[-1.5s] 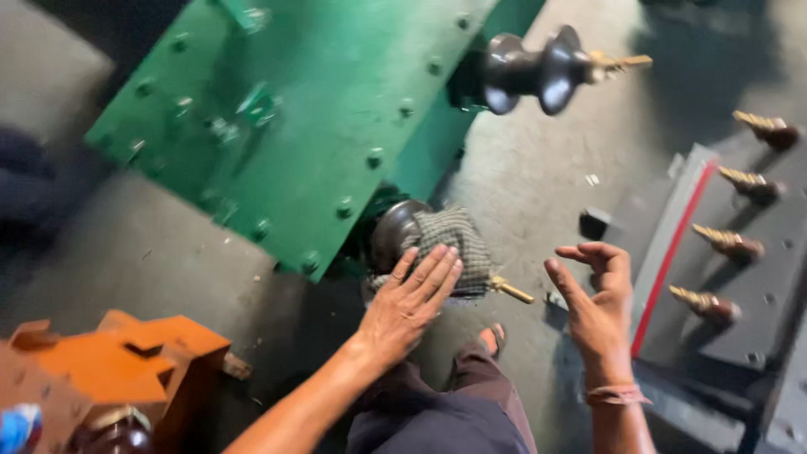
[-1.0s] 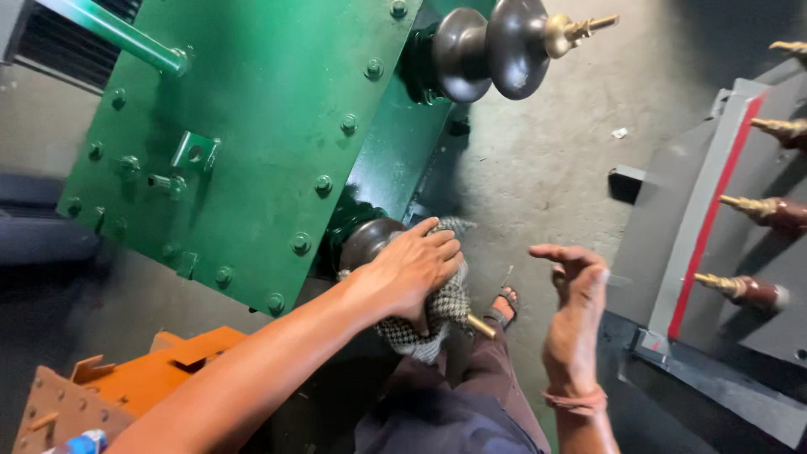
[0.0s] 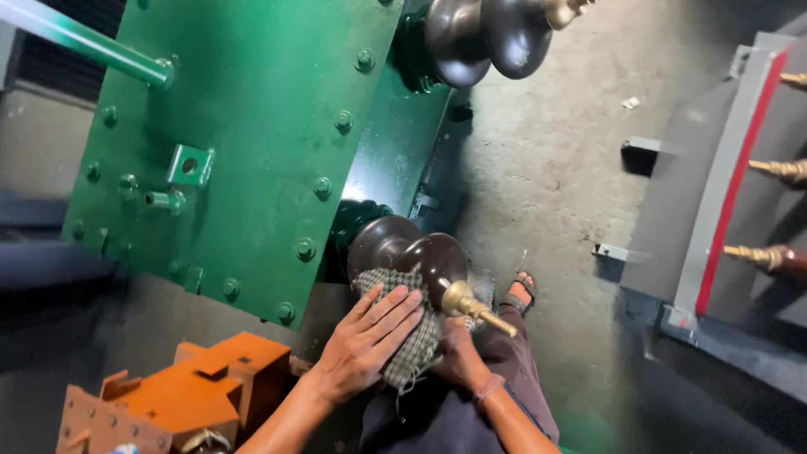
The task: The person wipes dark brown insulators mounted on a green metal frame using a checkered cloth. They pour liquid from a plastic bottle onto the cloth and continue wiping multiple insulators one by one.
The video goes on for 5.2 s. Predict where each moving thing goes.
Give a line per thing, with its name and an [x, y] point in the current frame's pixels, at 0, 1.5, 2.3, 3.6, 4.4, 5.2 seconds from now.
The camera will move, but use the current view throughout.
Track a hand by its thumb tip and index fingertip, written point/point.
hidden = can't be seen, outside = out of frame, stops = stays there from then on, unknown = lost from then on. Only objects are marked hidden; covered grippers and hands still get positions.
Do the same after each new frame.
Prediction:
checkered cloth: [406, 330] [497, 374] [468, 227] [474, 292] [476, 312] [456, 342]
left hand: [395, 342]/[411, 307] [479, 388]/[480, 344] [427, 346]/[434, 327] [394, 312]/[382, 283] [426, 330]/[437, 315] [409, 366]/[407, 354]
right hand: [410, 357]/[424, 306] [457, 373]/[471, 354] [481, 270]/[487, 246] [429, 279]/[436, 245] [454, 362]/[452, 342] [523, 377]/[543, 371]

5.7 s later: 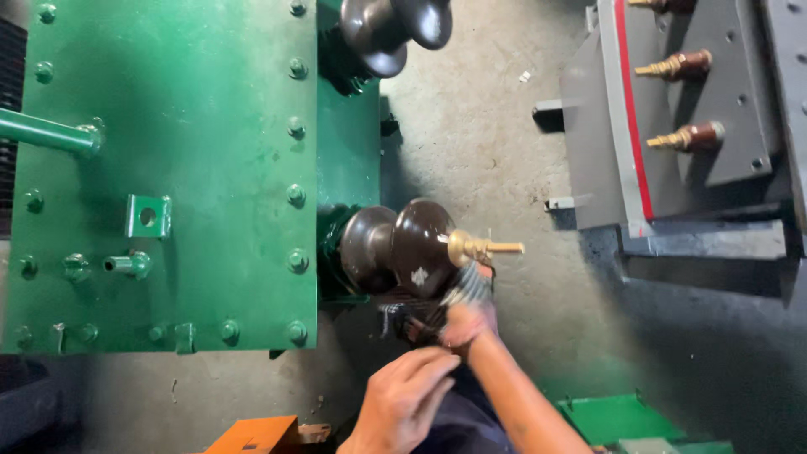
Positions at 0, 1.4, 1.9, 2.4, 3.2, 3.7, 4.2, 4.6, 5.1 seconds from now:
checkered cloth: [456, 298] [415, 292] [428, 263] [407, 275] [394, 263] [365, 256] [391, 281] [430, 302] [443, 210]
left hand: [444, 380]/[448, 359] [424, 355]/[406, 320] [405, 316]/[390, 274] [350, 299]/[341, 259] [434, 238]/[436, 228] [435, 227]/[423, 211] [412, 298]/[400, 288] [449, 279]/[453, 255] [464, 264]/[461, 228]
right hand: [435, 278]/[436, 262] [427, 298]/[432, 295] [473, 281]/[492, 254] [413, 240]/[415, 229] [515, 178]/[520, 156] [487, 209]/[480, 193] [490, 220]/[489, 206] [548, 220]/[543, 201] [553, 214]/[553, 202]

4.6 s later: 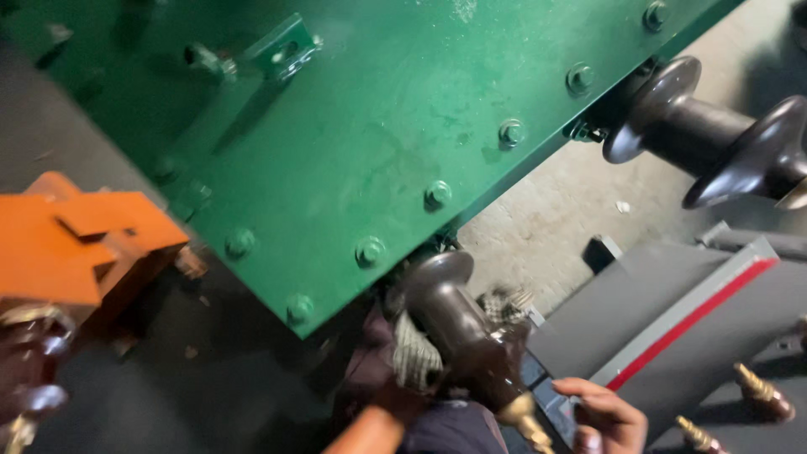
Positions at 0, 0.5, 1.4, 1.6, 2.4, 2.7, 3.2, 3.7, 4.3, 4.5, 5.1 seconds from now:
checkered cloth: [419, 351] [515, 307] [520, 353] [486, 359] [416, 341] [427, 346] [407, 316] [400, 319] [455, 322] [452, 295] [419, 320]
left hand: [454, 357]/[474, 335] [485, 373]/[510, 335] [527, 355]/[540, 288] [523, 359]/[530, 315] [433, 369]/[485, 344] [458, 351]/[498, 328] [431, 344]/[471, 333] [407, 349]/[430, 317] [479, 375]/[483, 325] [536, 358]/[543, 308] [470, 338]/[468, 306]
right hand: [584, 421]/[593, 396] [597, 431]/[605, 416] [563, 400]/[596, 398] [566, 398]/[598, 392] [551, 402]/[567, 394] [536, 404]/[556, 394] [527, 406]/[552, 395] [549, 392]/[580, 386] [608, 387]/[653, 379] [613, 401]/[662, 399] [558, 400]/[593, 381]

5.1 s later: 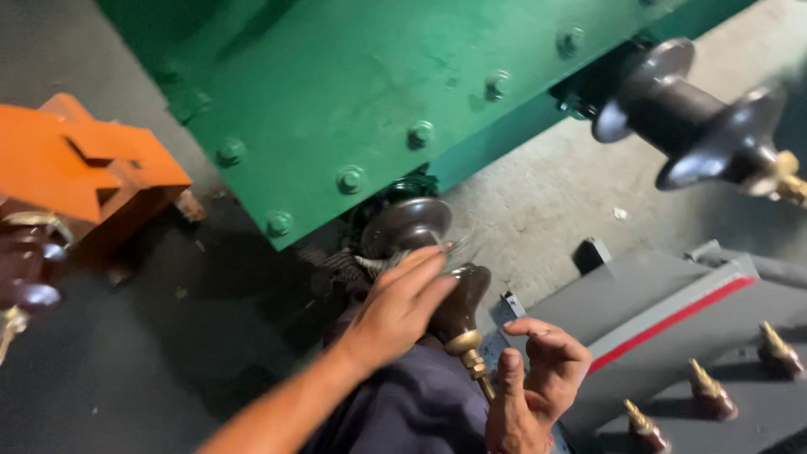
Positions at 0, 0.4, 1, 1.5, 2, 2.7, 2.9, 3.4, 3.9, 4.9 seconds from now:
checkered cloth: [393, 265] [379, 273] [433, 231] [441, 247] [394, 253] [369, 236] [394, 264] [364, 230] [385, 265] [369, 358]
left hand: [439, 286]/[442, 260] [360, 295]/[367, 287] [416, 236]/[435, 219] [422, 242]/[422, 243] [374, 243]/[416, 218] [390, 248]/[454, 231] [398, 243]/[461, 221] [379, 235]/[434, 241] [428, 242]/[483, 226] [324, 436]/[382, 393]
right hand: [509, 348]/[545, 337] [521, 341]/[534, 323] [472, 362]/[509, 352] [442, 363]/[486, 360] [490, 352]/[538, 367] [500, 329]/[566, 338] [492, 332]/[560, 335] [473, 336]/[525, 328] [457, 350]/[509, 325] [331, 340]/[338, 338]

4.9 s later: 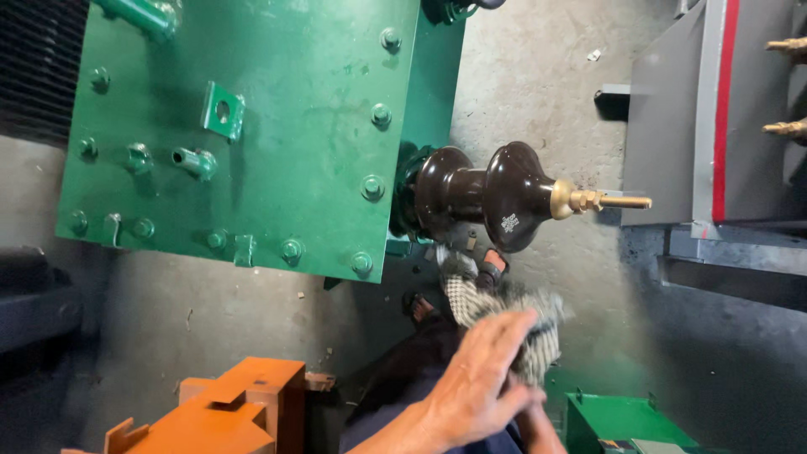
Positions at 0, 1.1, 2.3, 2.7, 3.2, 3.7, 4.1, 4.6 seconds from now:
checkered cloth: [511, 322] [496, 183] [484, 207] [447, 288] [491, 221] [466, 241] [460, 292] [485, 298]
left hand: [533, 392]/[530, 311] [343, 226]/[333, 196] [347, 235]/[342, 207] [360, 218]/[353, 194] [362, 228]/[357, 207] [361, 226]/[358, 206] [361, 228]/[358, 206] [352, 231]/[349, 213]
right hand: [478, 350]/[483, 345] [459, 223]/[463, 217] [479, 252]/[484, 246] [436, 285]/[442, 278] [464, 239]/[472, 235] [448, 279]/[456, 273] [440, 313]/[446, 304] [478, 266]/[483, 258]

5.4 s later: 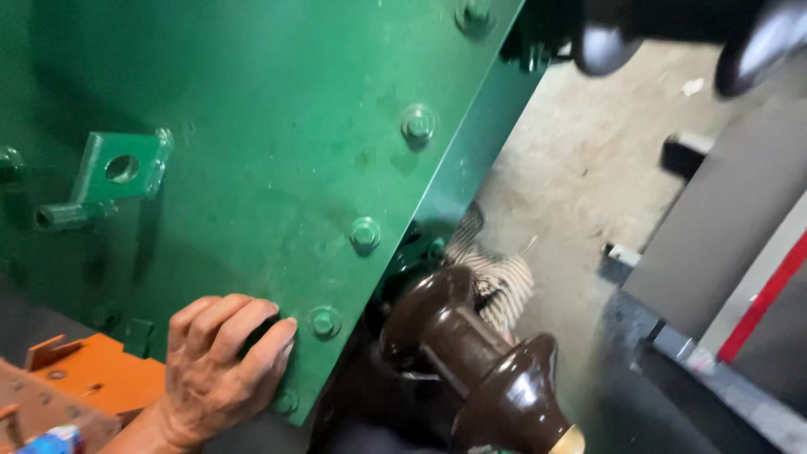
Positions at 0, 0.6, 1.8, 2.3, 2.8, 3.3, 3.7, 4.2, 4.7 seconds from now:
checkered cloth: [498, 284] [476, 274] [396, 370] [455, 390] [406, 292] [391, 325] [445, 242] [428, 271] [394, 272]
left hand: [286, 335]/[294, 320] [293, 332]/[296, 312] outside/[357, 423] [392, 412]/[399, 397] [568, 324]/[579, 244] [458, 270]/[458, 269] [444, 296]/[451, 266] [436, 310]/[419, 296] [403, 308]/[396, 291]
right hand: [466, 328]/[469, 313] [480, 256]/[473, 238] [454, 394]/[458, 362] [477, 414]/[473, 382] [634, 409]/[639, 372] [660, 379]/[672, 361] [684, 402]/[680, 377] [656, 358]/[674, 334] [656, 245]/[672, 216]

